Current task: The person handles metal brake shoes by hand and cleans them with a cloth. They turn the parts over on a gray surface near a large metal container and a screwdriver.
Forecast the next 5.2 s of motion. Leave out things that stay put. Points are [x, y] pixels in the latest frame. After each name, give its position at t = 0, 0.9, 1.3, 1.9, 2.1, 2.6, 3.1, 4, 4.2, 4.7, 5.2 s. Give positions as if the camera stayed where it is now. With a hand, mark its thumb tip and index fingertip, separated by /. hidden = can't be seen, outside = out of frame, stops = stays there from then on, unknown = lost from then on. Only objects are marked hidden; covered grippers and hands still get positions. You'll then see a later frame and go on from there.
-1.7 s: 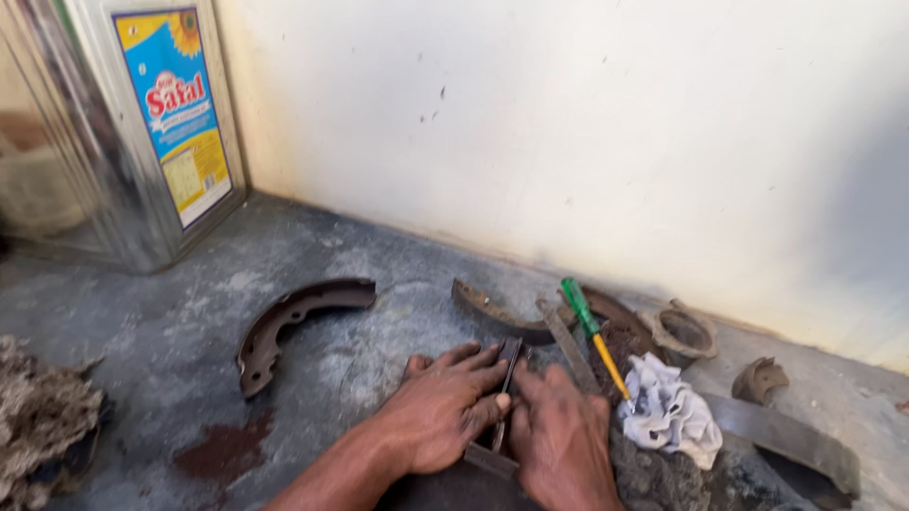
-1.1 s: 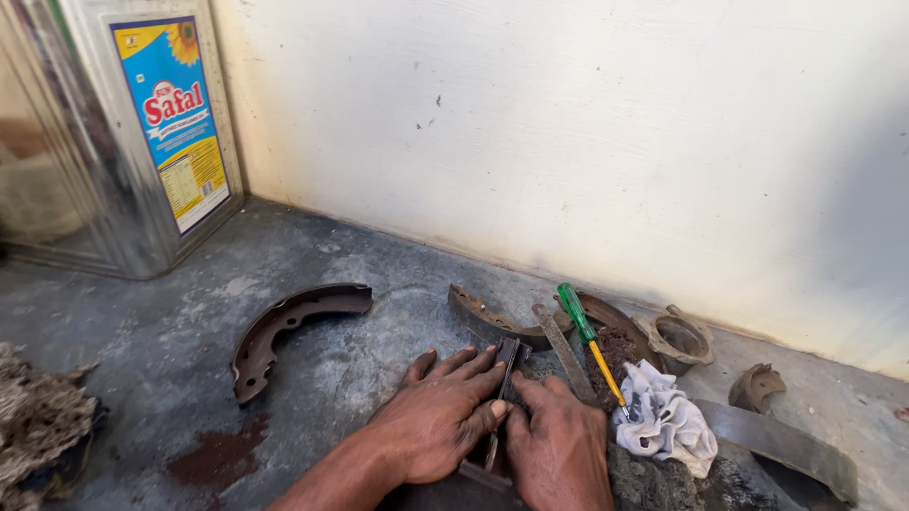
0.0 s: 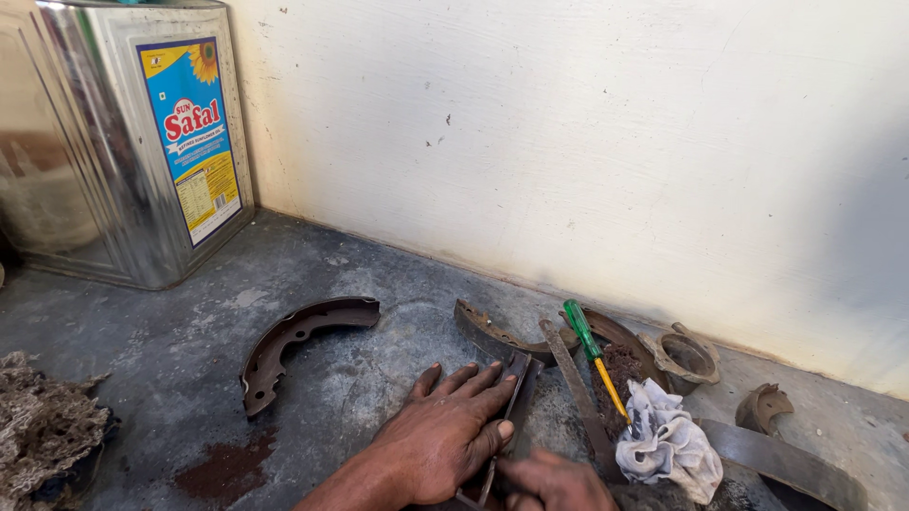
curved metal brake shoe: [503, 426] [490, 427] [498, 425] [507, 433] [500, 441] [514, 454] [476, 484] [462, 498] [482, 508] [491, 507] [491, 498]
dark gray cleaning rag: [646, 498] outside [593, 457] [591, 427] outside outside outside outside outside outside outside
left hand: [507, 426]/[505, 383] [499, 421]/[506, 363] [504, 423]/[508, 362] [505, 402]/[516, 384] [488, 379]/[497, 374] outside/[459, 415] outside/[469, 458] [440, 464]/[441, 432] [446, 469]/[444, 431] [446, 466]/[443, 439] [440, 455]/[439, 430]
right hand: [522, 492]/[497, 464] outside/[491, 500] [609, 440]/[597, 419] [590, 423]/[584, 391] [544, 433]/[544, 402] [589, 415]/[594, 389] [511, 473]/[501, 424] [516, 485]/[474, 435] [576, 458]/[543, 412] [574, 466]/[539, 416] [599, 457]/[562, 421]

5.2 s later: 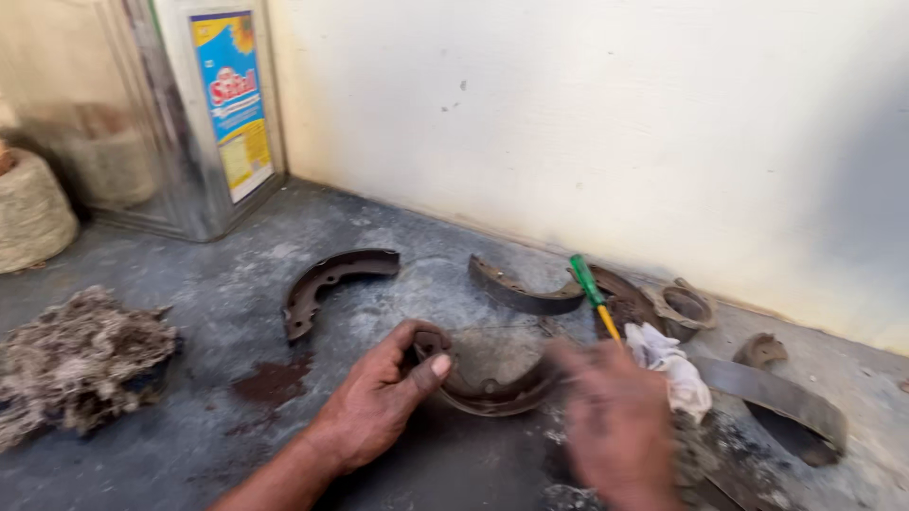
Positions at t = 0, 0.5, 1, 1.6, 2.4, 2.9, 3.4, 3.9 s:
curved metal brake shoe: [489, 397] [451, 391] [453, 391] [469, 399] [466, 402] [475, 405] [465, 387] [452, 353]
dark gray cleaning rag: [689, 454] [640, 447] [638, 452] [660, 465] [579, 419] [661, 455] [571, 413] [607, 441]
left hand: [447, 361]/[447, 348] [435, 318]/[451, 294] [419, 308]/[443, 312] [453, 326]/[455, 333] [454, 296]/[448, 287] [460, 326]/[422, 283] [438, 292]/[449, 277] [428, 283]/[444, 271]
right hand: [582, 373]/[551, 344] [503, 395]/[486, 373] [522, 445]/[500, 399] [541, 452]/[522, 396] [548, 414]/[574, 383] [548, 400]/[560, 393] [559, 406]/[560, 375] [479, 402]/[475, 394]

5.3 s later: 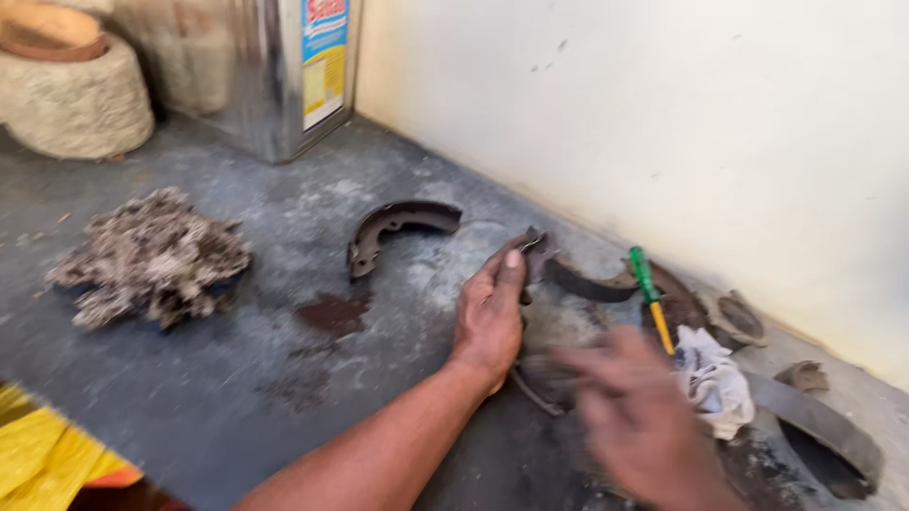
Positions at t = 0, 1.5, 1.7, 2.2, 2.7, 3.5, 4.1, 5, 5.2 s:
dark gray cleaning rag: [585, 390] [642, 389] [649, 393] [567, 425] [632, 379] [620, 426] [590, 410] [597, 399] [584, 419]
left hand: [516, 254]/[530, 240] [528, 274]/[547, 281] [526, 271]/[542, 285] [525, 267]/[537, 275] [529, 251]/[546, 258] [546, 252]/[560, 254] [557, 265]/[566, 263] [559, 259]/[565, 251] [556, 260]/[565, 249]
right hand: [592, 399]/[571, 375] [551, 299]/[555, 263] [551, 327]/[543, 279] [583, 420]/[564, 388] [551, 359]/[546, 312] [539, 449]/[532, 442] [571, 405]/[569, 387] [535, 441]/[537, 426] [580, 432]/[585, 420]

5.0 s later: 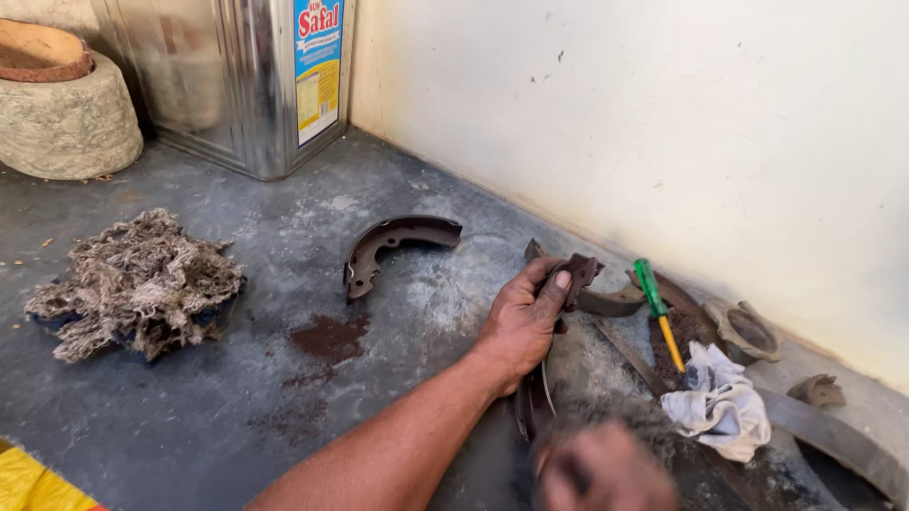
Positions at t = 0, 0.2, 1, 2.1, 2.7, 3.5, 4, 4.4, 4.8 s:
curved metal brake shoe: [543, 366] [535, 373] [548, 386] [538, 391] [548, 399] [559, 405] [553, 398] [548, 396] [548, 384]
dark gray cleaning rag: [611, 423] [597, 444] [573, 412] [575, 403] [583, 416] [596, 409] [609, 397] [625, 408] outside
left hand: [568, 277]/[574, 268] [565, 278]/[574, 266] [582, 293]/[588, 309] [597, 305]/[612, 327] [598, 308]/[602, 337] [605, 320]/[605, 346] [598, 317]/[600, 338] [594, 320]/[600, 342] [583, 305]/[594, 328]
right hand: [546, 469]/[549, 452] [594, 457]/[599, 444] [579, 369]/[564, 344] [596, 380]/[588, 348] [602, 387]/[584, 348] [617, 397]/[595, 353] [660, 394]/[639, 348] [678, 394]/[660, 354] outside/[834, 479]

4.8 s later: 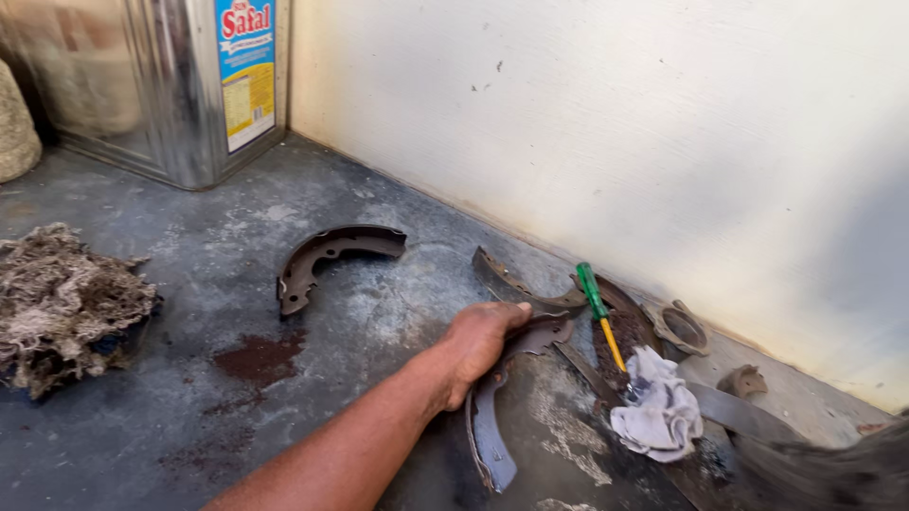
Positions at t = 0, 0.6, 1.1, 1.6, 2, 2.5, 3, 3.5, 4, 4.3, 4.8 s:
curved metal brake shoe: [490, 390] [489, 392] [486, 384] [502, 379] [503, 381] [503, 380] [499, 382] [501, 380] [497, 370] [498, 371] [501, 382]
dark gray cleaning rag: [831, 468] [562, 371] [634, 442] [656, 447] [639, 446] [639, 448] [632, 444] [647, 442] [641, 443] [650, 438] [650, 431]
left hand: [522, 307]/[535, 330] [521, 304]/[533, 333] [510, 305]/[528, 323] [509, 301]/[528, 309] [506, 297]/[527, 301] [505, 297]/[522, 300] [503, 296]/[524, 298] [506, 296]/[526, 298] [505, 292]/[525, 298] [507, 291]/[525, 296] [518, 295]/[540, 305]
right hand: [767, 492]/[761, 461] [552, 360]/[548, 328] [487, 398]/[480, 378] [530, 352]/[536, 348] [526, 310]/[542, 311] [519, 337]/[528, 311] [509, 338]/[510, 313] [500, 366]/[504, 347] [496, 381]/[491, 360] [519, 424]/[500, 423] [531, 430]/[522, 413]

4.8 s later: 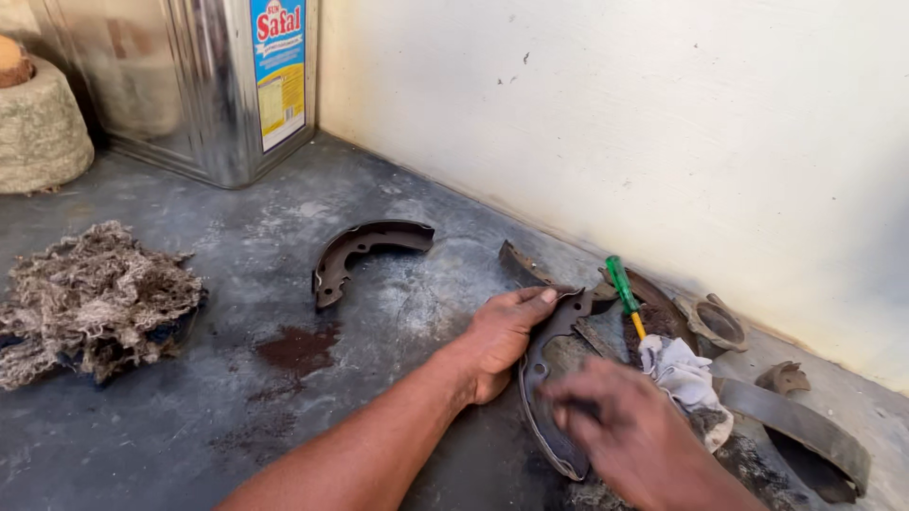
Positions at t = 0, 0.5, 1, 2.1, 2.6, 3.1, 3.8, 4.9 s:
curved metal brake shoe: [535, 376] [550, 383] [542, 410] [547, 401] [547, 388] [542, 390] [534, 359] [523, 359]
dark gray cleaning rag: [689, 426] [699, 441] [610, 436] [587, 391] [547, 461] [555, 463] [626, 419] [596, 444]
left hand: [552, 290]/[573, 300] [590, 341]/[591, 306] [590, 366]/[597, 354] [572, 310]/[593, 335] [576, 316]/[595, 332] [576, 318]/[593, 330] [526, 273]/[575, 287] [509, 245]/[553, 295]
right hand: [566, 423]/[557, 406] [719, 441]/[712, 409] [586, 337]/[584, 313] [586, 392]/[585, 354] [580, 483]/[545, 449] [605, 503]/[580, 478] [647, 433]/[635, 414] [601, 439]/[614, 422]

